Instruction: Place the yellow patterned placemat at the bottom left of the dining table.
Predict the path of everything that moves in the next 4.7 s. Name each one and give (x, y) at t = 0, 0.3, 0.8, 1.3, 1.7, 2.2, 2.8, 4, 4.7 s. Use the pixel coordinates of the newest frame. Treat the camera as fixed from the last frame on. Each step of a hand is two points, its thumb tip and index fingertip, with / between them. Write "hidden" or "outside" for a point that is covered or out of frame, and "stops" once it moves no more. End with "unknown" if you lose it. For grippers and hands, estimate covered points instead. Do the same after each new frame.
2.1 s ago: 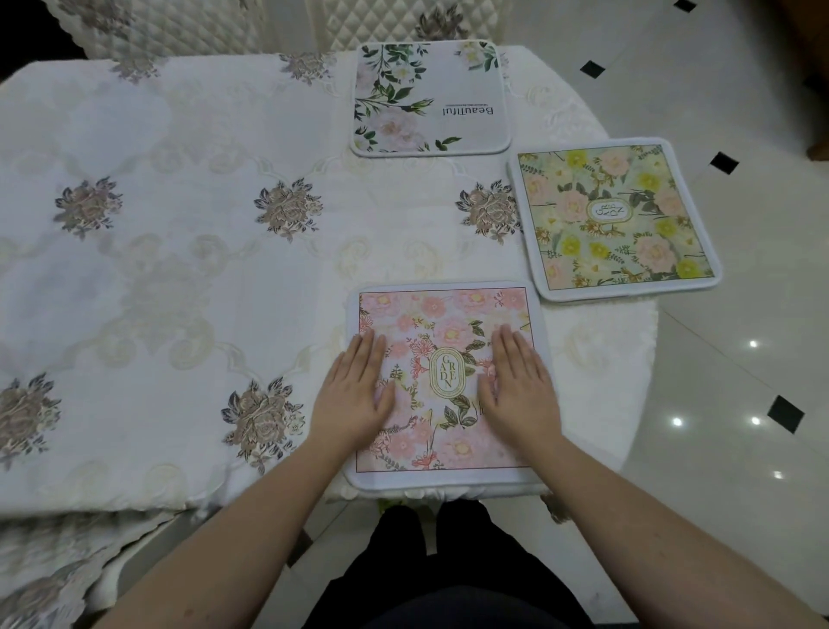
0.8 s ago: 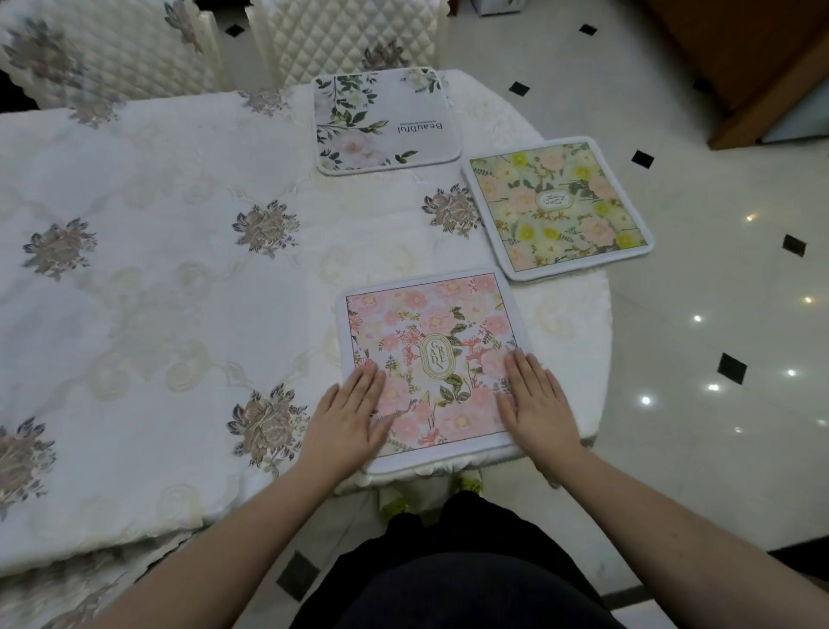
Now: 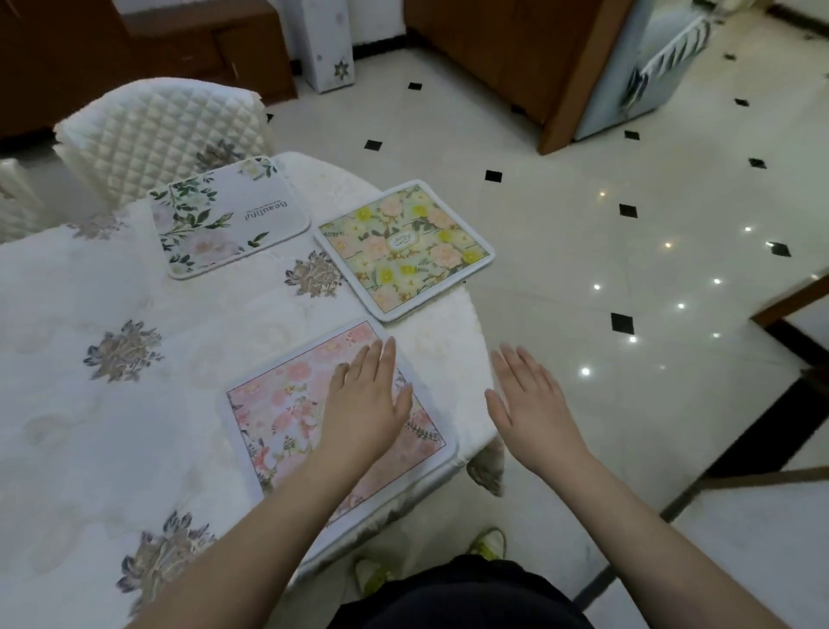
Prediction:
left hand: (408, 378)/(389, 333) (510, 361)/(486, 318) (610, 344)/(591, 306) (625, 301)/(608, 273) (651, 262)/(637, 237) (688, 221)/(664, 205) (587, 175)/(561, 167) (414, 204)/(383, 212) (445, 247)/(422, 274)
right hand: (493, 390)/(495, 350) (602, 380)/(602, 347) (715, 368)/(713, 340) (708, 315)/(708, 295) (732, 282)/(726, 267) (783, 231)/(763, 222) (655, 152)/(639, 149) (399, 159)/(375, 157) (396, 214)/(363, 214)

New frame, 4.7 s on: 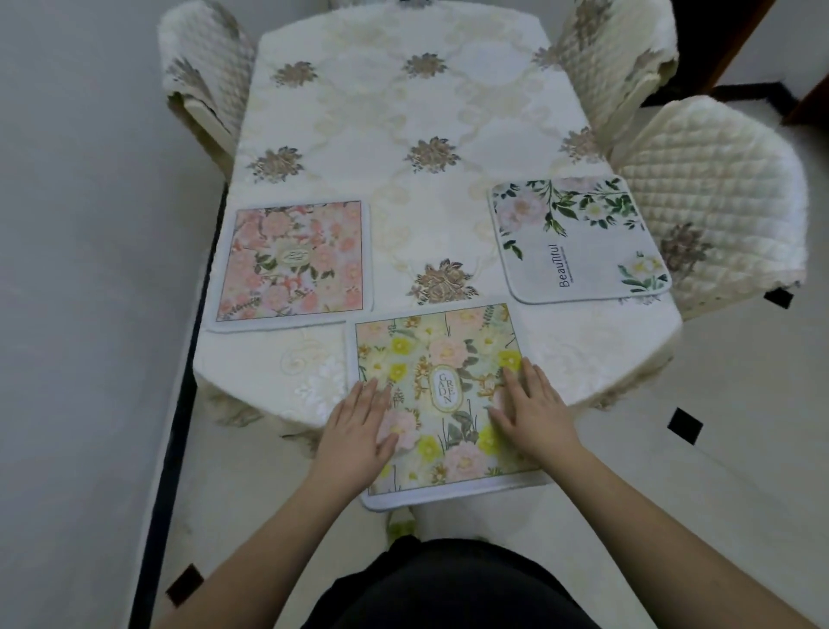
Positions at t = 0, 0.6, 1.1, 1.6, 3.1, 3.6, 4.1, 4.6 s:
yellow floral placemat: (446, 389) (447, 390) (447, 387) (457, 388) (530, 367) (740, 452) outside outside
left hand: (395, 431)/(384, 392) (399, 427)/(387, 386) (398, 422)/(386, 385) (381, 404)/(373, 358) (416, 338)/(399, 281) (612, 375)/(619, 314) outside outside
right hand: (489, 403)/(506, 362) (489, 403)/(507, 362) (496, 399)/(513, 363) (539, 369)/(536, 347) (649, 388)/(681, 330) outside outside outside

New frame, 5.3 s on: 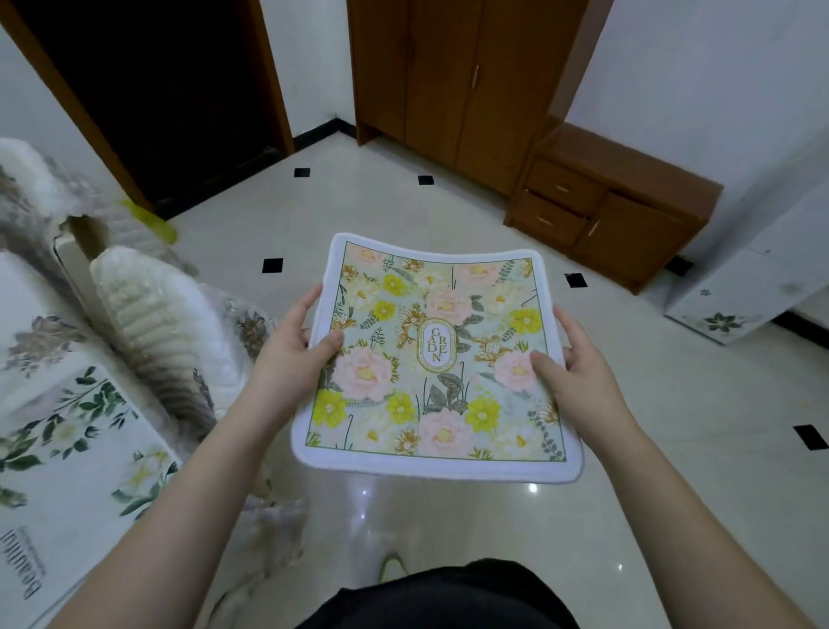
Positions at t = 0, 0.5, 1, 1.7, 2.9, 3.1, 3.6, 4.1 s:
yellow floral placemat: (437, 345) (386, 260) (353, 184) (236, 145) (151, 83) (109, 78) (29, 65) outside
left hand: (340, 332)/(325, 282) (307, 263)/(283, 232) (288, 189)/(256, 167) (172, 161)/(141, 143) (98, 96)/(63, 85) (55, 94)/(19, 81) outside outside
right hand: (535, 353)/(550, 303) (458, 252)/(463, 213) (410, 170)/(407, 143) (289, 125)/(282, 99) (192, 68)/(179, 51) (151, 61)/(135, 45) (71, 45)/(53, 27) (21, 35)/(3, 22)

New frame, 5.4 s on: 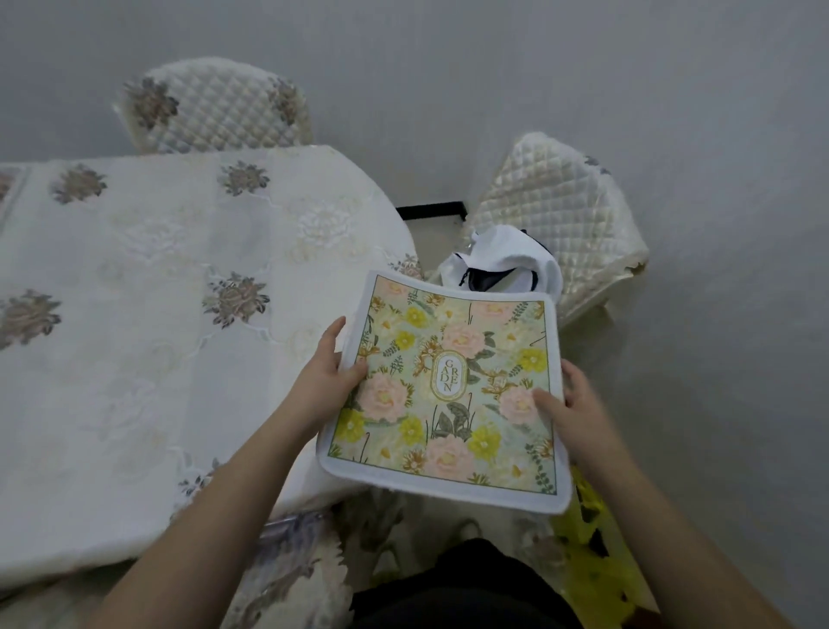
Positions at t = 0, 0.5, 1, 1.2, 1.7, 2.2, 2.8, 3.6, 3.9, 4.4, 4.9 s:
yellow floral placemat: (448, 376) (404, 331) (340, 352) (297, 371) (189, 406) (161, 417) stops
left hand: (367, 360)/(345, 317) (333, 331)/(315, 308) (257, 365)/(244, 359) (202, 380)/(190, 374) (83, 417)/(66, 418) (40, 434)/(34, 428) (155, 443)/(146, 427) (219, 426)/(182, 429) (219, 429)/(180, 435) (209, 486)/(154, 517) (119, 446)/(64, 457)
right hand: (535, 387)/(546, 359) (470, 331)/(469, 314) (408, 330)/(404, 326) (372, 348)/(367, 345) (275, 389)/(264, 388) (251, 402)/(242, 397) (261, 397)/(244, 377) (221, 415)/(197, 410) (226, 403)/(194, 397) (229, 349)/(203, 342) (135, 406)/(104, 407)

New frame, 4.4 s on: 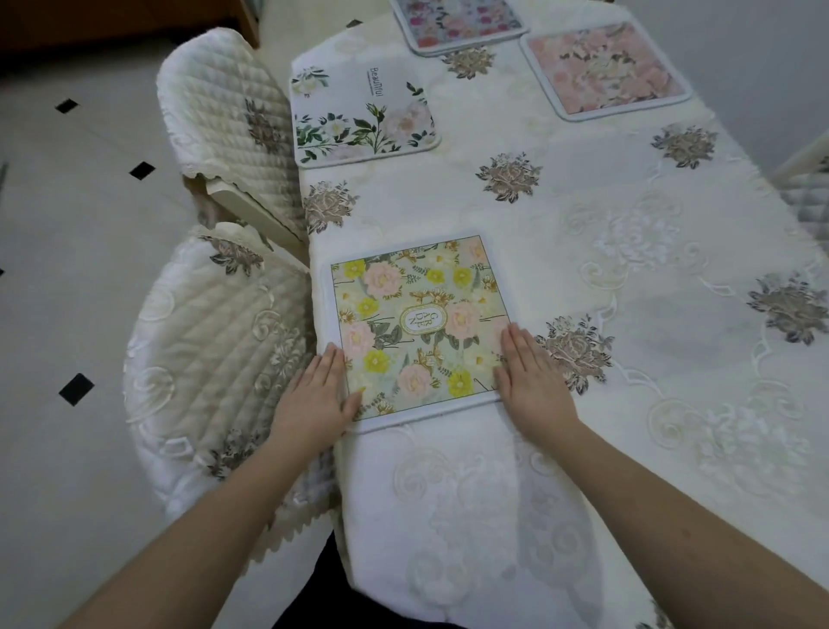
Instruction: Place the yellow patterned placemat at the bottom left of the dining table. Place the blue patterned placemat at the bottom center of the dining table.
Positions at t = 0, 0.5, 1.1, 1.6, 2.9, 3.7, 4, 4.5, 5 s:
left hand: (359, 384)/(338, 344) (391, 300)/(382, 264) (396, 276)/(391, 250) (379, 282)/(357, 251) (397, 428)/(386, 397) (187, 522)/(225, 423) outside/(24, 510) outside outside
right hand: (501, 365)/(508, 333) (425, 300)/(427, 273) (403, 271)/(404, 244) (454, 266)/(468, 237) (440, 435)/(448, 408) (304, 463)/(328, 403) outside/(79, 471) outside outside

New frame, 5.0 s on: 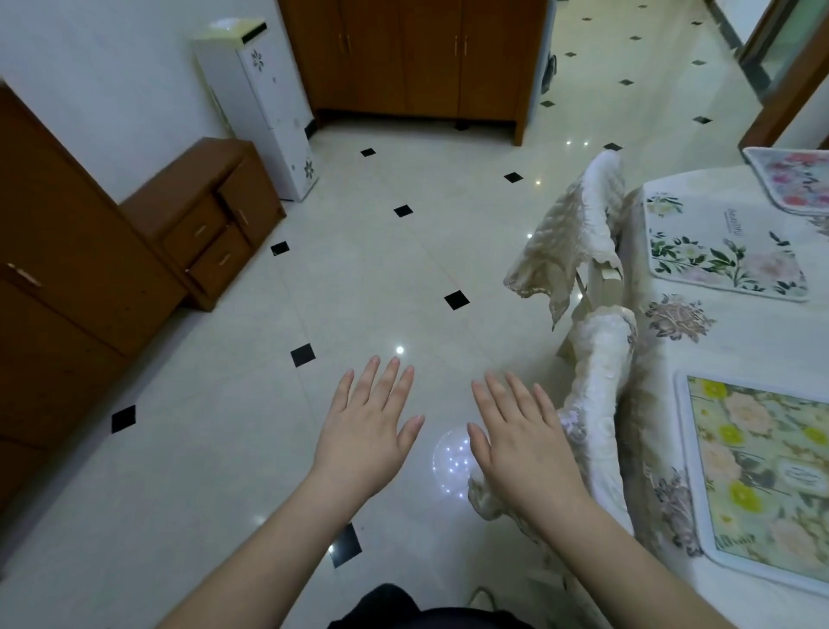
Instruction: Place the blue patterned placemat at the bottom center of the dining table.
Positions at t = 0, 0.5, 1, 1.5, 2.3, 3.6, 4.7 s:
left hand: (415, 410)/(398, 384) (316, 322)/(311, 313) (332, 241)/(342, 236) (418, 158)/(420, 163) (426, 102)/(429, 107) (563, 20)/(571, 26) (723, 11)/(731, 31)
right hand: (478, 424)/(486, 395) (363, 322)/(380, 307) (376, 254)/(393, 246) (457, 185)/(468, 186) (459, 115)/(473, 118) (575, 52)/(588, 60) (729, 53)/(742, 67)

